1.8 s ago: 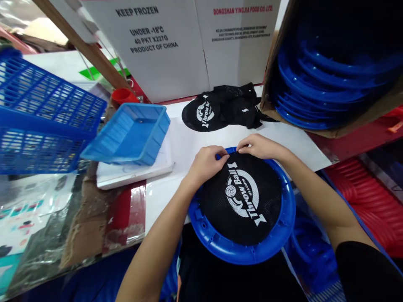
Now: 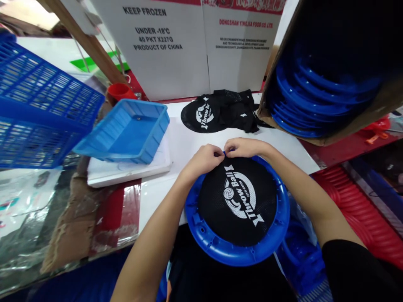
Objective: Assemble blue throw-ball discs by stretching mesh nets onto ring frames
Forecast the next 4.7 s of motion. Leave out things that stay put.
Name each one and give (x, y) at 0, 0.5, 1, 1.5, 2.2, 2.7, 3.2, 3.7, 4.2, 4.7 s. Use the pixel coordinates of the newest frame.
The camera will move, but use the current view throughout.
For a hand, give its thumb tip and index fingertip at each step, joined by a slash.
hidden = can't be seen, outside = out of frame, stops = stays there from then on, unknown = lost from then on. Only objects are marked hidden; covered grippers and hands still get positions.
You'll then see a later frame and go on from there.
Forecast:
blue ring frame with black mesh net: (238, 207) (239, 208) (231, 202) (224, 192) (228, 191) (230, 200) stops
left hand: (221, 157)/(224, 159) (219, 161)/(226, 165) (220, 157)/(220, 156) (213, 153)/(219, 150) (217, 153)/(221, 148) (217, 157)/(219, 155) (221, 155)/(222, 158) (219, 153)/(220, 156) (217, 154)/(220, 155) (221, 164)/(235, 160)
right hand: (229, 155)/(227, 157) (227, 158)/(226, 162) (280, 126)/(272, 125) outside unknown

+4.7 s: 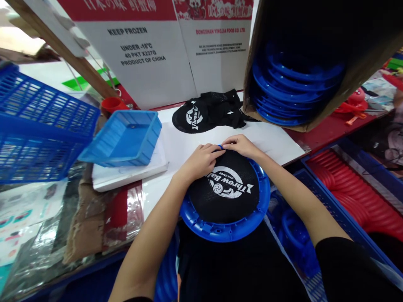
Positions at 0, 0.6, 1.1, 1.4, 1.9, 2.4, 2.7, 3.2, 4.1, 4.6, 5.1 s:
left hand: (213, 158)/(226, 154) (212, 153)/(221, 150) (210, 149)/(212, 148) (207, 149)/(211, 150) (206, 151)/(212, 150) (203, 151)/(208, 153) (203, 152)/(205, 152) (202, 154)/(202, 155) (210, 155)/(214, 152) (206, 158)/(198, 162) (216, 170)/(211, 163)
right hand: (222, 147)/(220, 146) (223, 145)/(219, 145) (212, 146)/(211, 149) (211, 147)/(211, 149) (213, 147)/(211, 149) (204, 151)/(204, 153) (204, 149)/(204, 151) (206, 146)/(206, 148) (245, 173)/(246, 172) (237, 164)/(238, 165) (230, 169)/(233, 167)

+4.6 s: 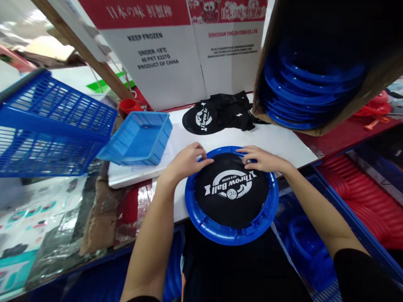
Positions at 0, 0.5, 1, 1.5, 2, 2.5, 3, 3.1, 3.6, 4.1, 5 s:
blue ring frame with black mesh net: (232, 195) (228, 199) (236, 208) (236, 206) (236, 204) (236, 203) (231, 201) stops
left hand: (213, 160)/(206, 164) (223, 173)/(218, 165) (223, 181)/(217, 174) (219, 165)/(218, 167) (217, 162)/(217, 162) (216, 161)/(217, 160) (215, 157)/(216, 159) (214, 158)/(216, 159) (223, 159)/(226, 160) (221, 158)/(222, 158) (222, 157)/(228, 158)
right hand: (245, 167)/(246, 168) (238, 172)/(240, 170) (240, 173)/(242, 171) (245, 161)/(249, 161) (246, 158)/(250, 159) (246, 158)/(250, 159) (245, 158)/(247, 161) (245, 159)/(247, 160) (239, 159)/(241, 161) (236, 157)/(237, 158) (237, 156)/(236, 158)

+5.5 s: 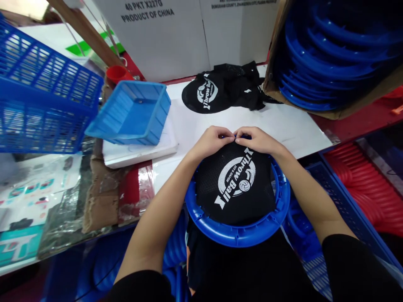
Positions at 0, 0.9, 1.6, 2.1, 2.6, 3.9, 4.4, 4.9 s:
blue ring frame with black mesh net: (237, 190) (246, 163) (240, 174) (245, 179) (243, 179) stops
left hand: (234, 140)/(235, 142) (217, 146)/(209, 156) (228, 149)/(225, 144) (224, 142)/(222, 144) (220, 138)/(220, 140) (218, 140)/(221, 139) (229, 146)/(231, 146) (230, 143)/(232, 141)
right hand: (236, 141)/(236, 142) (259, 158)/(264, 150) (245, 143)/(246, 142) (243, 133)/(245, 135) (242, 132)/(244, 134) (233, 143)/(231, 142) (234, 145)/(230, 144) (236, 144)/(234, 142)

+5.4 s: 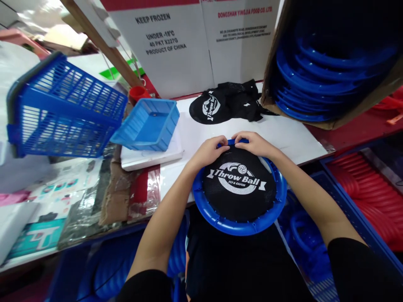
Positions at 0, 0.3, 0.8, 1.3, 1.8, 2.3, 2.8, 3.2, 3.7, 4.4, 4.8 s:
blue ring frame with black mesh net: (239, 186) (240, 186) (239, 186) (239, 186) (235, 184) (240, 176) (235, 187) stops
left hand: (227, 146)/(227, 148) (225, 143)/(226, 146) (225, 144)/(226, 147) (222, 146)/(232, 148) (224, 147)/(227, 144) (218, 156)/(215, 150) (227, 166)/(221, 161) (222, 157)/(218, 157) (219, 150)/(218, 153) stops
right hand: (236, 145)/(236, 146) (233, 142)/(232, 143) (233, 142)/(233, 144) (231, 142)/(231, 144) (246, 147)/(246, 148) (252, 162)/(255, 151) (246, 160)/(246, 158) (247, 151)/(248, 152) (247, 148)/(244, 151) (245, 145)/(246, 147) (245, 145)/(247, 147)

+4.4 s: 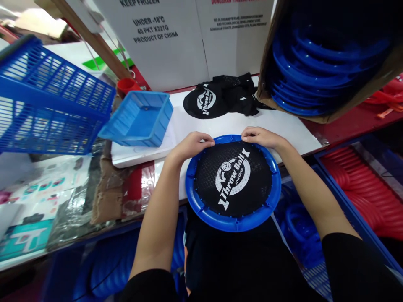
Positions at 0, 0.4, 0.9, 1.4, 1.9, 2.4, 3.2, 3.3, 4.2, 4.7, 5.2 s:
left hand: (213, 144)/(215, 147) (213, 144)/(214, 147) (216, 142)/(215, 145) (225, 155)/(223, 152) (221, 141)/(220, 142) (219, 138)/(220, 142) (219, 139)/(221, 142) (219, 139)/(221, 142) (214, 141)/(225, 143) (215, 142)/(223, 145) (222, 143)/(224, 144)
right hand: (241, 140)/(243, 142) (242, 140)/(243, 142) (242, 139)/(241, 141) (238, 150)/(229, 150) (235, 137)/(234, 140) (234, 137)/(235, 139) (226, 138)/(228, 141) (227, 139)/(229, 140) (225, 136)/(228, 139) stops

